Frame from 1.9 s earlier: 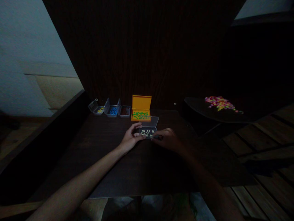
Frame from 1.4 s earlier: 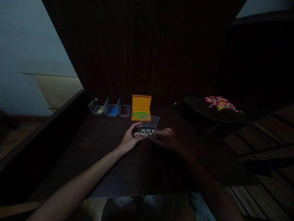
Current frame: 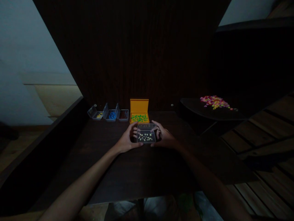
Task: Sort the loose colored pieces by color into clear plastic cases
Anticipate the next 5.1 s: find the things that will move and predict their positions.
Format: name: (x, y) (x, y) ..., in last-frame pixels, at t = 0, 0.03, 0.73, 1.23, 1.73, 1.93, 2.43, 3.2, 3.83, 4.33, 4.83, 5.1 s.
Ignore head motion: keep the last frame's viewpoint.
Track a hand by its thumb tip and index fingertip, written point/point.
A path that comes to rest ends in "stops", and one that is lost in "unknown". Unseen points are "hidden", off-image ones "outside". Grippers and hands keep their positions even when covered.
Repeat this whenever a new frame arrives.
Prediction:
clear plastic case with white pieces: (146, 137) (146, 137) (144, 137) (144, 137) (144, 137) (145, 137) (144, 137) (144, 137) (144, 138) (144, 142) stops
left hand: (143, 145)/(138, 123) (143, 145)/(138, 123) (140, 143)/(140, 130) (140, 143)/(144, 134) (139, 143)/(144, 136) (140, 144)/(145, 136) (140, 143)/(144, 136) (140, 143)/(142, 126) (141, 144)/(143, 133) (142, 152)/(143, 134) (132, 129)/(133, 120) (132, 127)/(133, 121)
right hand: (152, 146)/(152, 121) (152, 146)/(151, 122) (150, 145)/(147, 129) (149, 144)/(145, 130) (147, 143)/(142, 133) (147, 143)/(142, 133) (146, 143)/(143, 134) (146, 144)/(145, 127) (148, 140)/(144, 131) (148, 140)/(145, 135) (152, 105)/(150, 102) (150, 104)/(148, 100)

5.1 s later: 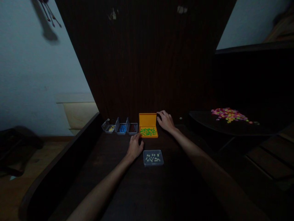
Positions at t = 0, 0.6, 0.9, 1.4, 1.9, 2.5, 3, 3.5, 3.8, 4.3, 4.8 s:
clear plastic case with white pieces: (153, 158) (153, 158) (153, 158) (153, 158) (153, 158) (153, 158) (153, 158) (153, 151) (158, 130) (159, 126) (159, 125)
yellow box with green pieces: (148, 132) (152, 131) (154, 131) (155, 129) (155, 129) (159, 128) stops
left hand: (141, 141)/(142, 134) (145, 136)/(146, 138) (147, 135)/(147, 134) (148, 134)/(144, 122) (149, 134)/(150, 130) (152, 134)/(154, 129) (148, 136)/(149, 132) (142, 140)/(142, 140) (142, 140)/(142, 139) (142, 139)/(142, 139) (138, 137)/(138, 131)
right hand: (158, 117)/(156, 113) (158, 117)/(157, 117) (161, 120)/(159, 121) (162, 129)/(160, 128) (163, 135)/(162, 132) (169, 133)/(166, 131) (159, 144)/(157, 136) (150, 160)/(147, 146) (156, 136)/(156, 128) (158, 129)/(157, 124) (159, 127)/(156, 123)

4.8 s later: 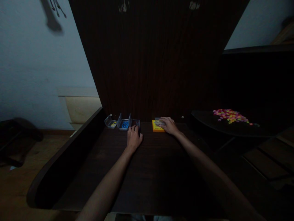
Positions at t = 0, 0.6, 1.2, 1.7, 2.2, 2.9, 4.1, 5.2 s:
clear plastic case with dark red pieces: (135, 125) (137, 127) (144, 134) (150, 141) (153, 145) stops
left hand: (140, 133)/(139, 127) (140, 134)/(141, 131) (142, 141)/(140, 141) (146, 146)/(143, 147) (147, 149)/(144, 144) (149, 151)/(154, 141) (149, 152)/(154, 146) (150, 152)/(154, 145)
right hand: (160, 125)/(157, 120) (162, 142)/(158, 137) (157, 145)/(156, 135) (158, 146)/(161, 130) (155, 151)/(161, 129) (157, 151)/(154, 146) (155, 152)/(150, 143) (155, 152)/(151, 140)

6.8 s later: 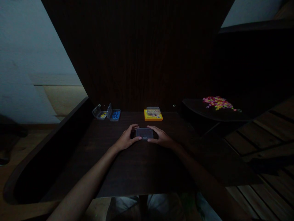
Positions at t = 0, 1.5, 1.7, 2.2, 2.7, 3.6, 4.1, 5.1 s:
clear plastic case with dark red pieces: (144, 134) (153, 108) stops
clear plastic case with blue pieces: (115, 115) (115, 114) (114, 115) (123, 118) (143, 130) (145, 134) stops
left hand: (141, 138)/(138, 126) (125, 124)/(122, 118) (125, 124)/(122, 119) (127, 128)/(127, 124) (138, 138)/(140, 138) (140, 139)/(145, 132) (140, 139)/(144, 131) (141, 140)/(140, 125)
right hand: (148, 141)/(146, 127) (156, 112)/(153, 106) (156, 113)/(153, 106) (156, 118)/(155, 107) (150, 136)/(154, 117) (148, 140)/(143, 131) (147, 139)/(142, 131) (147, 139)/(145, 126)

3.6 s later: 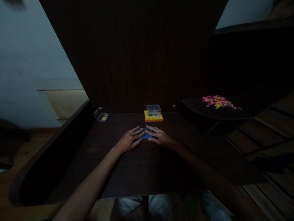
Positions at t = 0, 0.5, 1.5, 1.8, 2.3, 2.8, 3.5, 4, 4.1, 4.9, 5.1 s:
clear plastic case with blue pieces: (146, 135) (144, 135) (144, 134) (146, 130) (154, 107) stops
small clear case with yellow pieces: (104, 117) (104, 117) (104, 117) (104, 117) (103, 118) (104, 118) (104, 118) (111, 118) (115, 119) (145, 134) (146, 134)
left hand: (141, 140)/(146, 133) (141, 140)/(145, 132) (142, 140)/(141, 126) (123, 125)/(123, 119) (115, 124)/(113, 121) (114, 124)/(112, 123) (114, 124)/(112, 122) (117, 126)/(116, 122) (119, 126)/(119, 122) (141, 141)/(147, 138) (142, 139)/(144, 133)
right hand: (149, 140)/(144, 132) (149, 140)/(143, 132) (148, 140)/(145, 127) (150, 136)/(148, 127) (158, 111)/(157, 106) (157, 110)/(156, 104) (157, 112)/(156, 102) (159, 119)/(160, 106) (157, 123)/(157, 111) (148, 139)/(150, 120) (147, 140)/(149, 120)

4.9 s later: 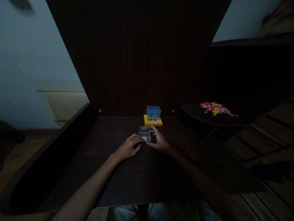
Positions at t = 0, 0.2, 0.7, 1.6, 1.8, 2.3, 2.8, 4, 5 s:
small clear case with yellow pieces: (145, 138) (146, 138) (145, 139) (145, 139) (145, 139) (145, 139) (146, 138) (154, 112) (154, 106)
left hand: (141, 145)/(147, 142) (141, 143)/(144, 138) (142, 144)/(144, 131) (143, 144)/(147, 135) (143, 144)/(147, 136) (143, 144)/(144, 129) (144, 144)/(146, 134) (137, 138)/(140, 136) (137, 139)/(140, 139)
right hand: (147, 144)/(150, 124) (146, 144)/(149, 124) (147, 144)/(142, 134) (147, 142)/(142, 136) (147, 142)/(142, 136) (148, 143)/(144, 133) (148, 141)/(145, 133) (158, 114)/(155, 110) (156, 109)/(154, 105)

